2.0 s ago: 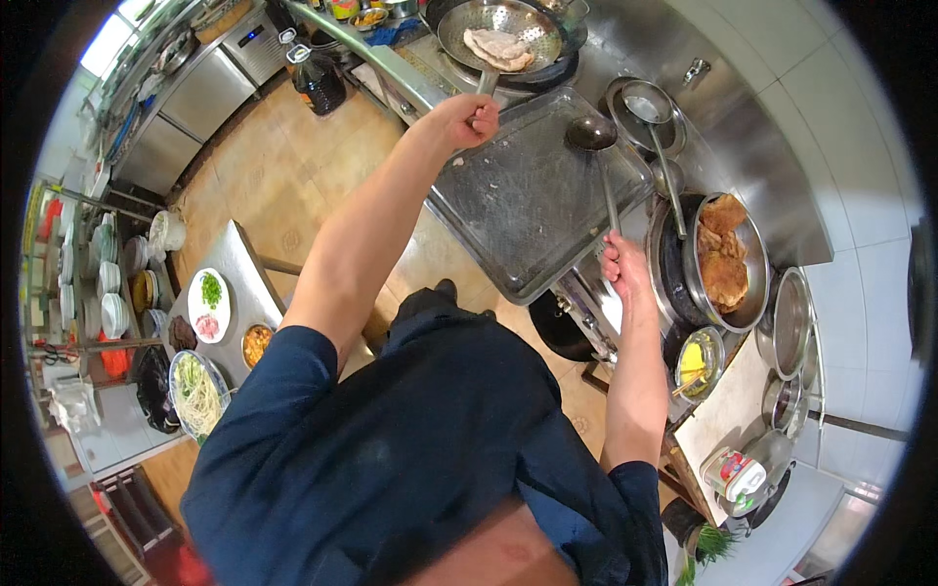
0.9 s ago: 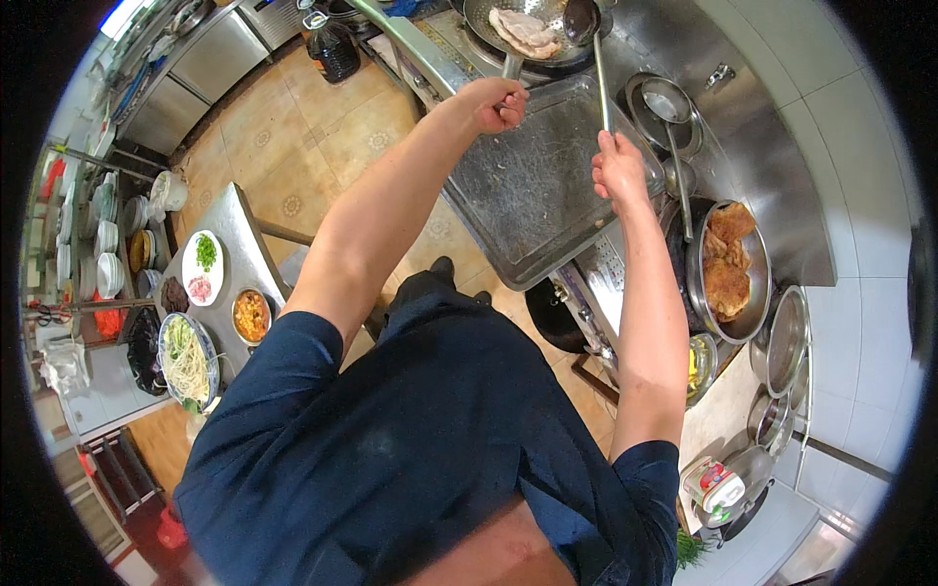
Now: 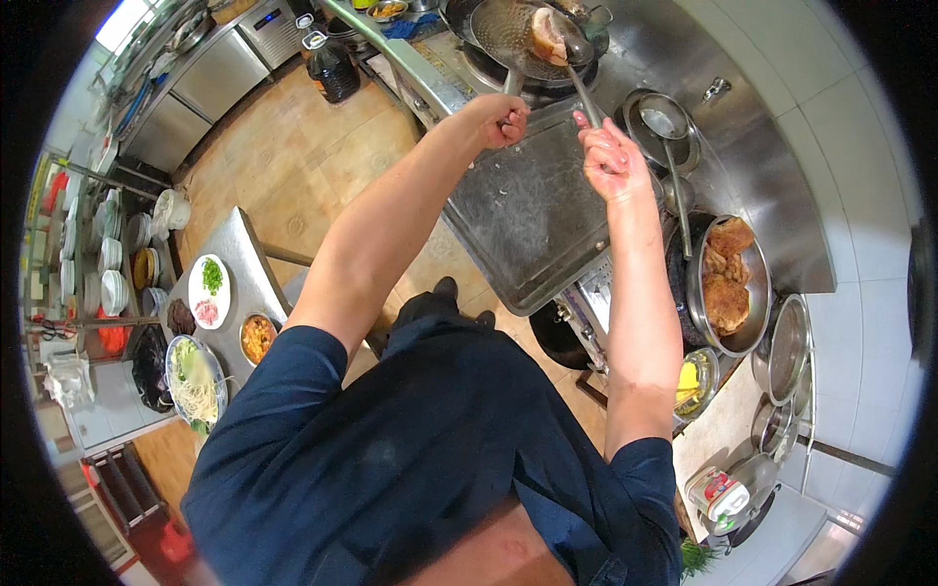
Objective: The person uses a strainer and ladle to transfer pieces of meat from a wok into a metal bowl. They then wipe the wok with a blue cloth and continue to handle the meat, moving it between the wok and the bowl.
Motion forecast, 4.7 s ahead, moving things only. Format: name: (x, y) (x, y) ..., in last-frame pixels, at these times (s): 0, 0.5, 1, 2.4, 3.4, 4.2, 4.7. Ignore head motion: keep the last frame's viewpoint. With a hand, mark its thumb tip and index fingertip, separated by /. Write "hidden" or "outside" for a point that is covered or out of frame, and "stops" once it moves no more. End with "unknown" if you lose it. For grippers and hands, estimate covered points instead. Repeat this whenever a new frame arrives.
perforated metal strainer: (519, 37) (518, 27) (523, 24) outside (530, 32) stops
long-handled metal ladle: (577, 70) (608, 48) (599, 48) (608, 67) (605, 210) (613, 184) (613, 184)
pale slab of pork: (547, 37) (584, 16) (576, 26) (570, 34) hidden hidden hidden
left hand: (529, 109)/(512, 109) (525, 96)/(510, 96) (524, 86)/(515, 84) (508, 97)/(489, 91) (514, 357)/(508, 351) (473, 483)/(470, 480) (501, 512)/(499, 510)
right hand: (607, 116)/(583, 113) (622, 79)/(603, 76) (604, 72)/(592, 77) (619, 130)/(606, 137) (615, 301)/(596, 299) (593, 403)/(585, 403) (608, 450)/(602, 449)

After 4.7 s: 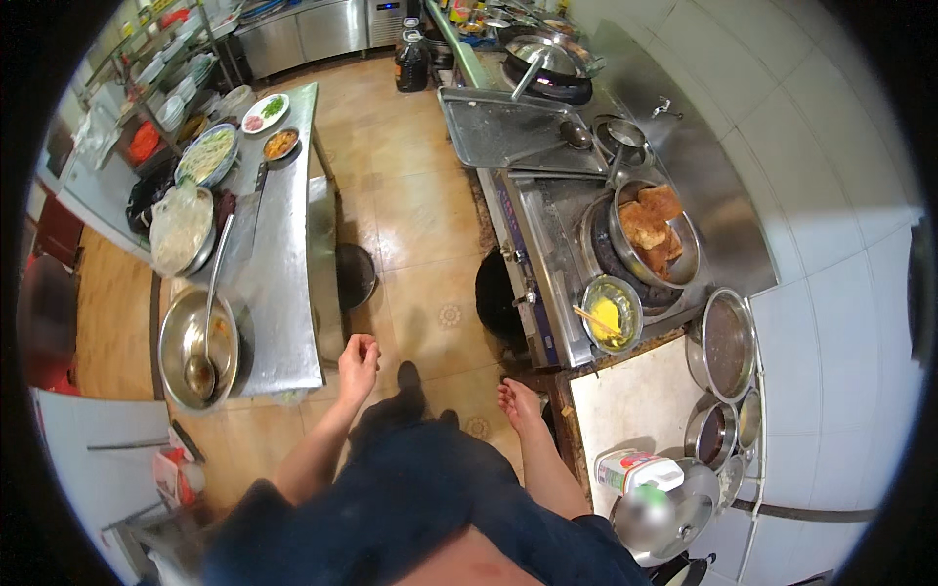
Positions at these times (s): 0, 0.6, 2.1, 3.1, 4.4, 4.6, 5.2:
small steel bowl of yellow batter with chopsticks: (610, 315) (610, 315) (610, 315) (610, 315) (609, 314) (609, 313) (632, 360)
left hand: (375, 345)/(373, 344) (317, 452)/(317, 455) (343, 546)/(347, 549) (295, 520)/(294, 519) (297, 475)/(298, 478) (297, 445)/(299, 449) (409, 229)/(407, 231)
right hand: (511, 382)/(506, 382) (501, 416)/(498, 419) (464, 401)/(465, 405) (463, 442)/(460, 439) (598, 338)/(589, 345) (603, 342)/(595, 348) (621, 385)/(617, 386)

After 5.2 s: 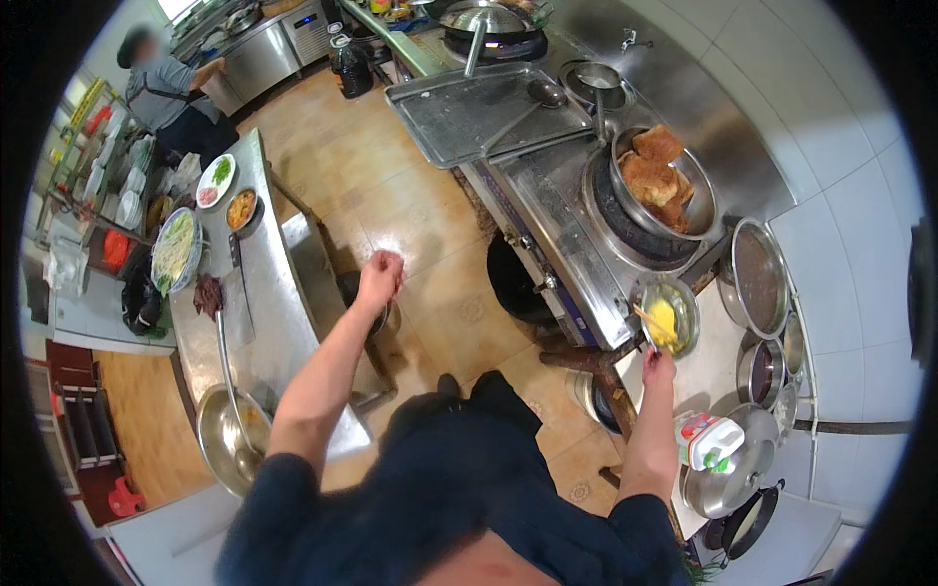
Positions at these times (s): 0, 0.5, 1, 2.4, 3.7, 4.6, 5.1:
long-handled metal ladle: (533, 107) (533, 107) (501, 125) (266, 450) outside outside outside
rectangular metal tray: (484, 113) (483, 118) (457, 159) outside outside outside outside
small steel bowl of yellow batter with chopsticks: (667, 316) (684, 336) stops
left hand: (400, 260)/(399, 262) (426, 159)/(426, 159) (437, 252)/(434, 243) outside outside outside outside
right hand: (661, 344)/(657, 345) (604, 342)/(596, 348) (476, 191)/(488, 176) outside/(405, 563) outside outside outside

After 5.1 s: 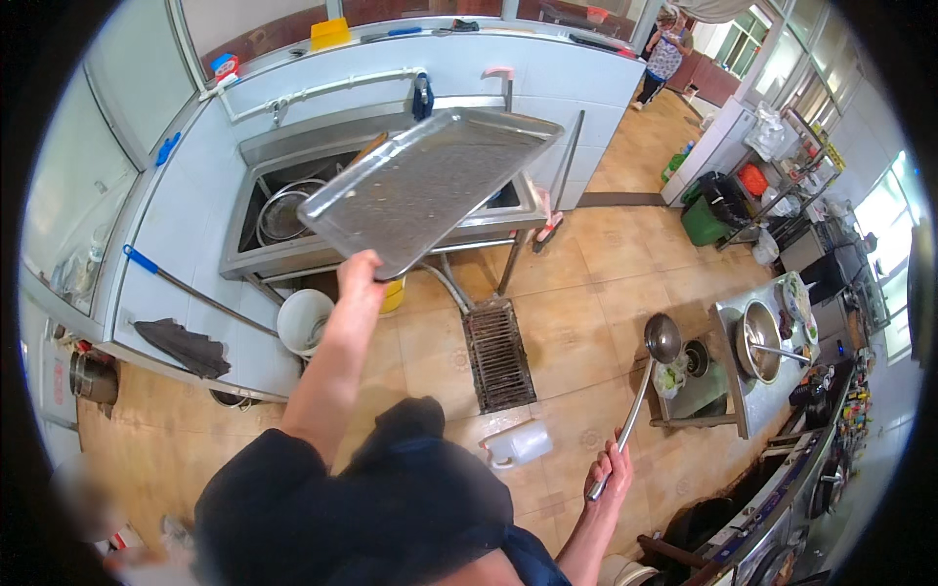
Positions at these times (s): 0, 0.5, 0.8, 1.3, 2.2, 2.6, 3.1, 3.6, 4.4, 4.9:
long-handled metal ladle: (651, 366) (678, 431) (676, 416) (666, 398) (657, 477) (676, 475) (720, 510) (749, 514) (763, 542) (744, 570)
rectangular metal tray: (428, 185) (477, 173) (474, 172) (486, 176) stops
left hand: (377, 255)/(374, 243) (499, 210)/(493, 212) (506, 210)/(509, 214) (505, 209)/(513, 222) (531, 280)/(530, 288) (560, 305)/(558, 312) (635, 372)/(632, 378) (696, 410)/(692, 413) (679, 420)/(675, 418) (674, 422)/(673, 422)
right hand: (616, 449)/(621, 432) (632, 485)/(639, 475) (634, 467)/(639, 457) (635, 445)/(637, 436) (617, 495)/(622, 491) (637, 496)/(641, 492) (687, 528)/(688, 524) (724, 529)/(724, 526) (735, 560)/(733, 556) (732, 575)/(731, 572)

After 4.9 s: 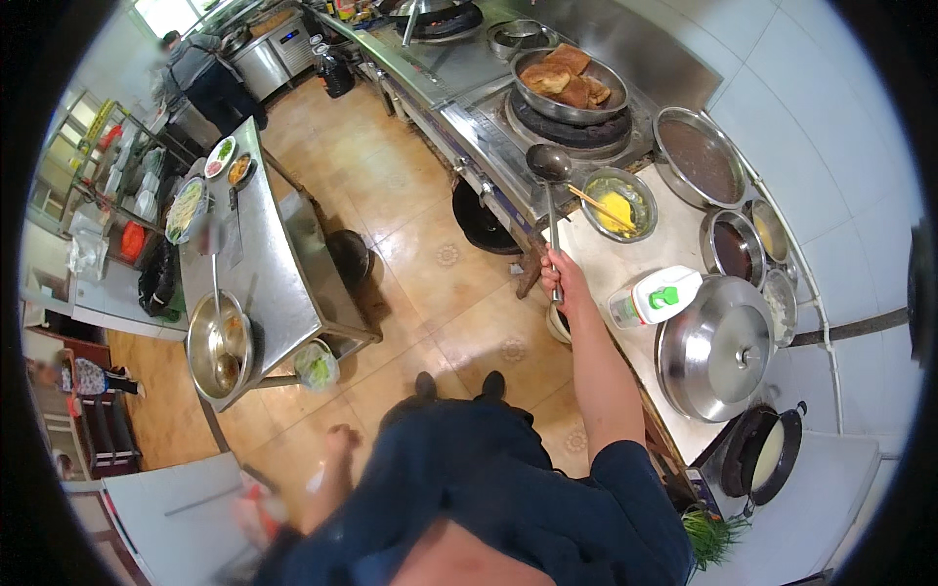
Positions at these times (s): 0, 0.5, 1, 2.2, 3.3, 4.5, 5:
left hand: (346, 425)/(347, 426) (355, 438)/(358, 439) (354, 420)/(356, 420) (336, 406)/(339, 406) (329, 369)/(334, 369) (264, 298)/(258, 297) (317, 331)/(293, 299)
right hand: (552, 252)/(549, 248) (559, 282)/(556, 286) (594, 307)/(568, 313) (520, 353)/(518, 356) (587, 119)/(577, 121) (503, 227)/(496, 229) (520, 248)/(515, 250)

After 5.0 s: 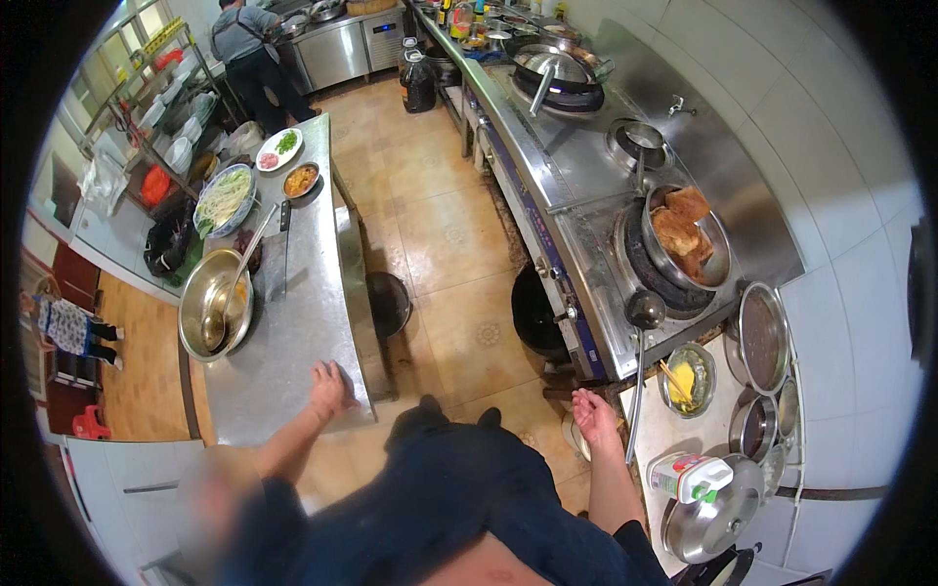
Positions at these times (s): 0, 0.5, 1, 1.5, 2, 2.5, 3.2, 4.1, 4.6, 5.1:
left hand: (354, 408)/(332, 363) (348, 404)/(326, 359) (340, 403)/(321, 352) (344, 406)/(326, 363) (358, 408)/(331, 361) (361, 411)/(335, 369) (368, 281)/(362, 270) (330, 93)/(334, 89) (332, 48)/(336, 47) (343, 37)/(343, 41)
right hand: (589, 393)/(583, 391) (667, 313)/(663, 304) (733, 134)/(736, 134) (641, 119)/(638, 115) (479, 370)/(474, 360) (490, 321)/(486, 317) (460, 228)/(456, 227) (426, 100)/(423, 101) (417, 16)/(418, 17) (528, 22)/(527, 26)

